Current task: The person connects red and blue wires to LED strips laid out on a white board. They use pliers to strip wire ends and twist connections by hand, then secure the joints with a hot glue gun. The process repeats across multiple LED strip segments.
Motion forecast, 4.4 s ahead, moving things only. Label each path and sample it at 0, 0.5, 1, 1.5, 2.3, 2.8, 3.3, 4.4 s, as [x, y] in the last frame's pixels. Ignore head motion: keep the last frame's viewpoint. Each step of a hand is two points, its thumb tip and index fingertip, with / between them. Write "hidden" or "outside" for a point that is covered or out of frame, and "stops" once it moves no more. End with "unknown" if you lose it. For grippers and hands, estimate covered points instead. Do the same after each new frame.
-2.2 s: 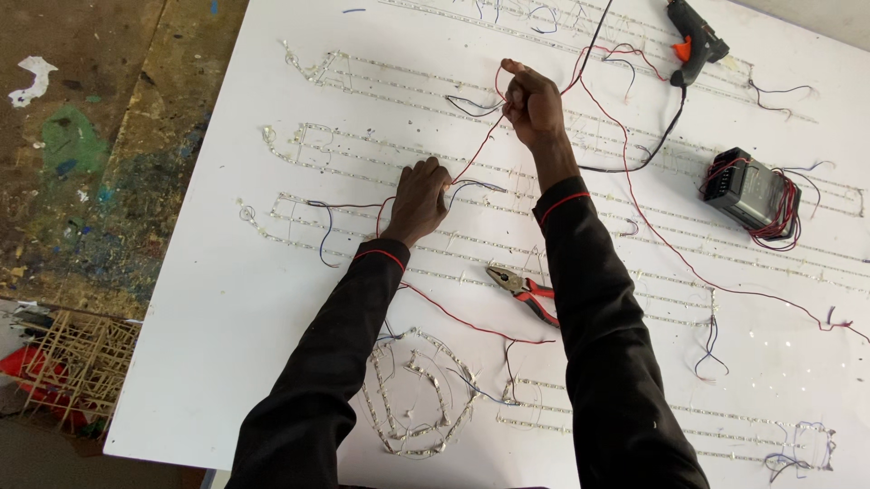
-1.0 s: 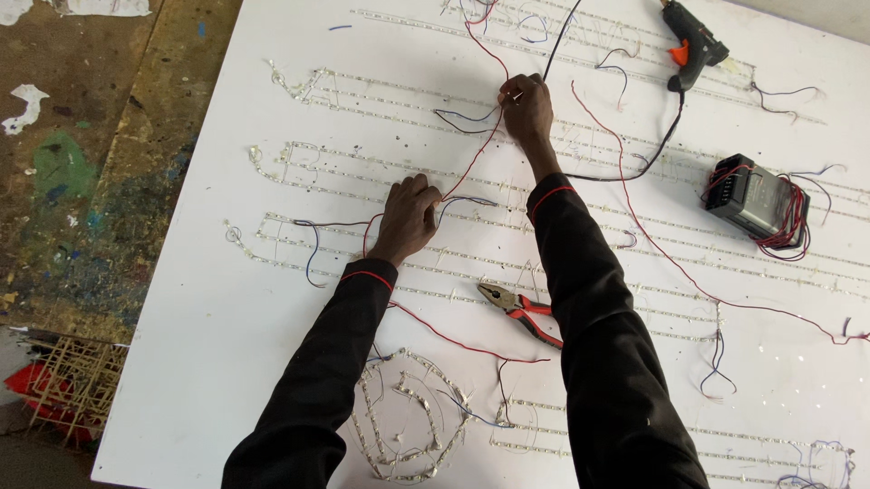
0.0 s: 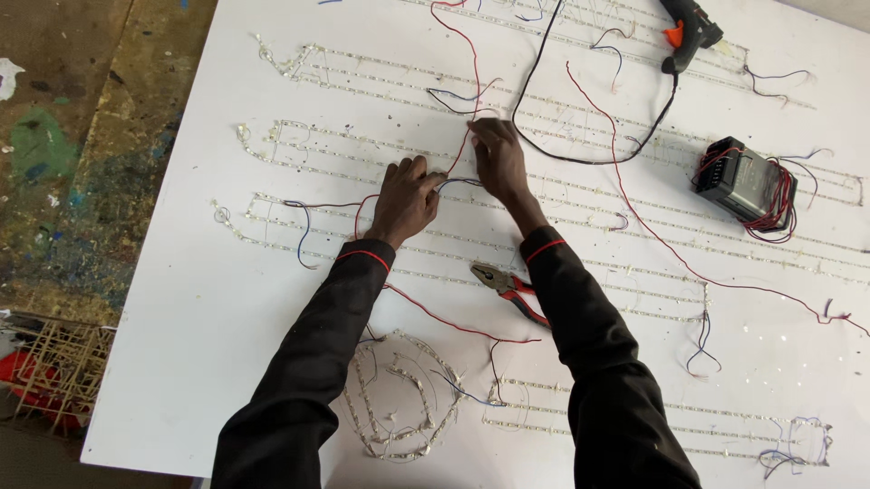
red-handled pliers: [511, 287] [511, 287] [511, 287] [511, 287] [511, 287] [522, 271] [457, 177] [449, 159]
long red wire: [468, 133] [468, 136] [471, 118] [464, 114] [462, 109] [461, 110] [472, 105] [455, 106]
left hand: [437, 191]/[454, 181] [447, 145]/[459, 139] [468, 114]/[474, 110] [477, 115]/[475, 108] [474, 104]/[476, 113] [480, 106]/[480, 107] [491, 102]/[496, 104] [473, 113]/[479, 114]
right hand: [472, 133]/[462, 116] [468, 145]/[456, 128] [471, 143]/[458, 121] [472, 145]/[456, 116] [498, 243]/[500, 235] [525, 295]/[526, 273] [444, 204]/[433, 168] [428, 158]/[420, 138]

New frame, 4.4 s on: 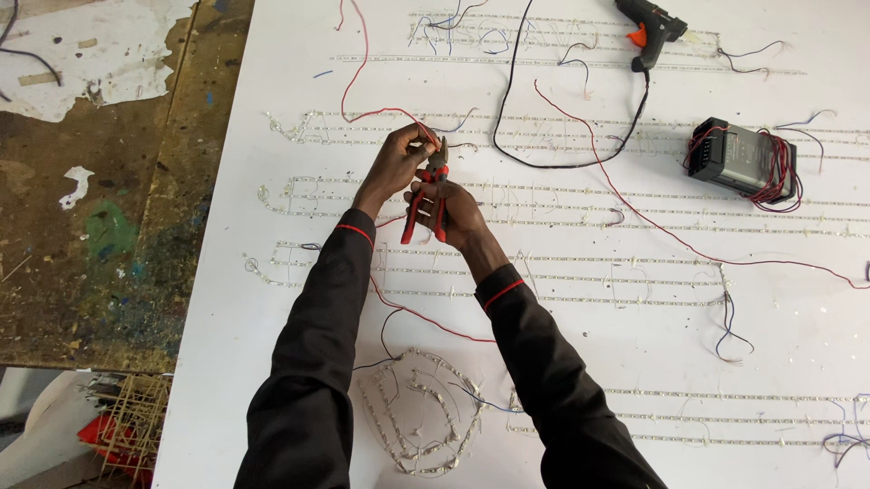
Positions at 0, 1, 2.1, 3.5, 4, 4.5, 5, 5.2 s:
red-handled pliers: [432, 183] [425, 192] [432, 204] [506, 254] stops
long red wire: [431, 137] [418, 146] [416, 156] [466, 155] [457, 153] [447, 152] [456, 154] [455, 155]
thin blue and brown lead wires: [455, 134] [455, 134] [455, 134] [455, 134] [455, 134] [455, 134] [414, 129] [411, 126]
left hand: [448, 141]/[454, 140] [429, 145]/[440, 151] [416, 147]/[432, 155] [477, 157]/[482, 159] [462, 154]/[469, 169] [450, 156]/[462, 158] [456, 155]/[460, 149] [456, 153]/[459, 150]
right hand: [416, 185]/[409, 170] [408, 188]/[403, 174] [409, 202]/[407, 193] [442, 143]/[447, 130] [445, 122]/[446, 116] [456, 146]/[457, 132] [454, 154]/[455, 160] [460, 156]/[459, 162]

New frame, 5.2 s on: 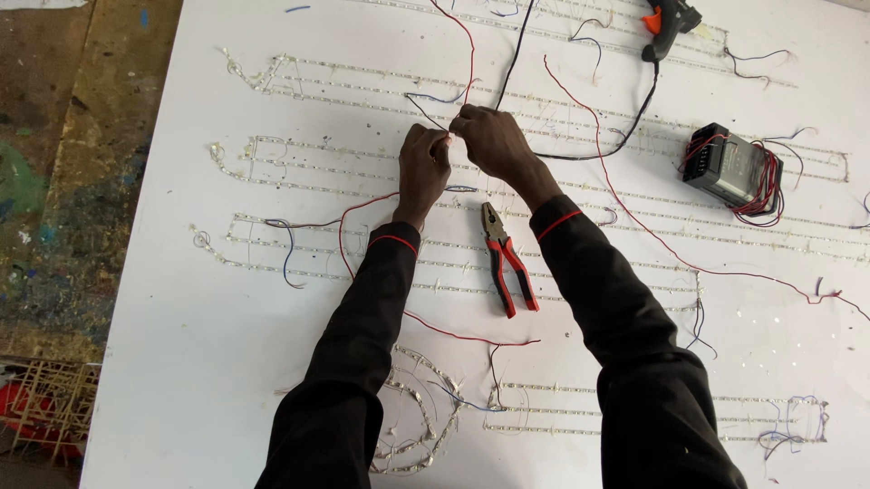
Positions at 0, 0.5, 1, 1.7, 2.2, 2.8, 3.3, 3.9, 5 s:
long red wire: [450, 134] [442, 135] [442, 131] [442, 121] [431, 119] [432, 122] [437, 123] stops
left hand: [452, 133]/[456, 130] [448, 130]/[448, 128] [453, 130]/[447, 124] [433, 119]/[440, 116] [417, 112]/[427, 111] [432, 122]/[436, 118] [427, 117]/[435, 115] [443, 124]/[445, 119] [443, 121]/[448, 126]
right hand: [455, 137]/[452, 142] [435, 128]/[438, 132] [435, 120]/[428, 120] [451, 113]/[446, 107] [417, 131]/[415, 118] [439, 115]/[431, 116] [437, 146]/[435, 124] [439, 115]/[438, 123] [439, 126]/[426, 100]

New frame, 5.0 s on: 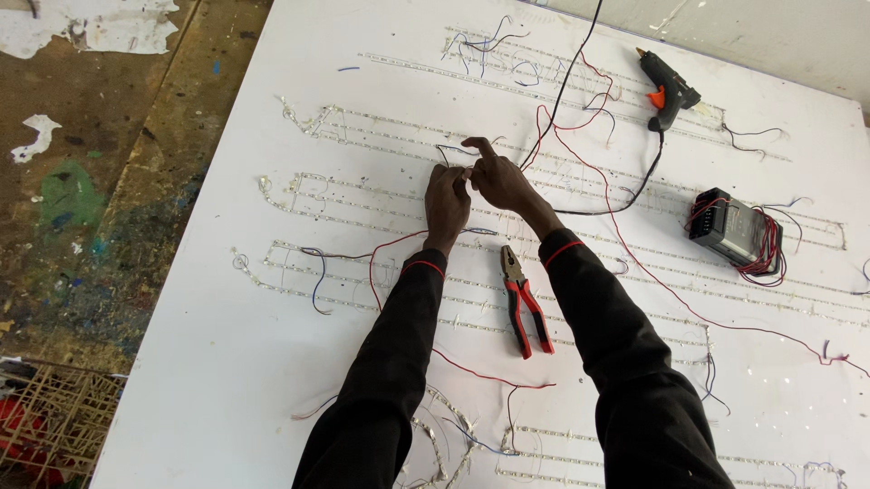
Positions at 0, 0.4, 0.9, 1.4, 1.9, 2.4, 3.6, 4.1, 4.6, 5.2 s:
right hand: [466, 171]/[456, 148] [469, 173]/[466, 154] [467, 170]/[464, 170] [464, 171]/[461, 173] [465, 180]/[459, 159] [450, 151]/[454, 160] [464, 184]/[461, 167] [455, 170]/[461, 182] [460, 166]/[460, 167] [466, 180]/[460, 176]

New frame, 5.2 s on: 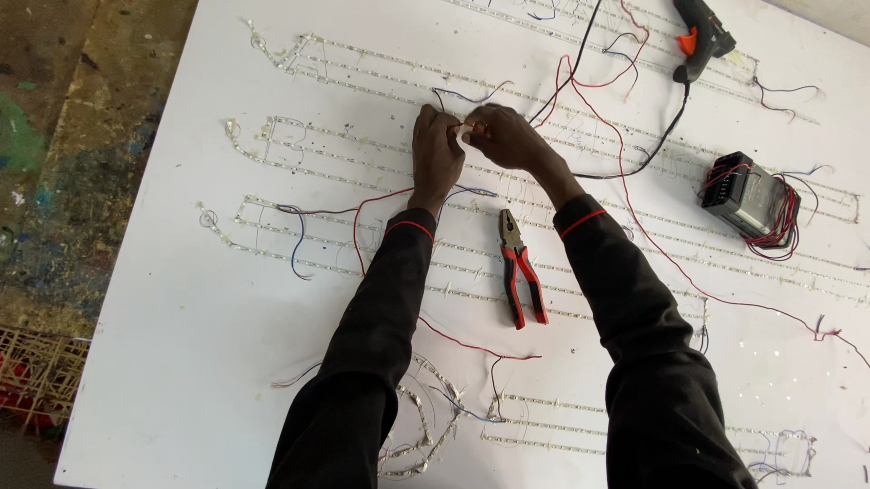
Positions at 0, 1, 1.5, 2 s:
right hand: [466, 135]/[460, 130] [465, 112]/[467, 111] [454, 130]/[451, 145] [461, 122]/[466, 130]

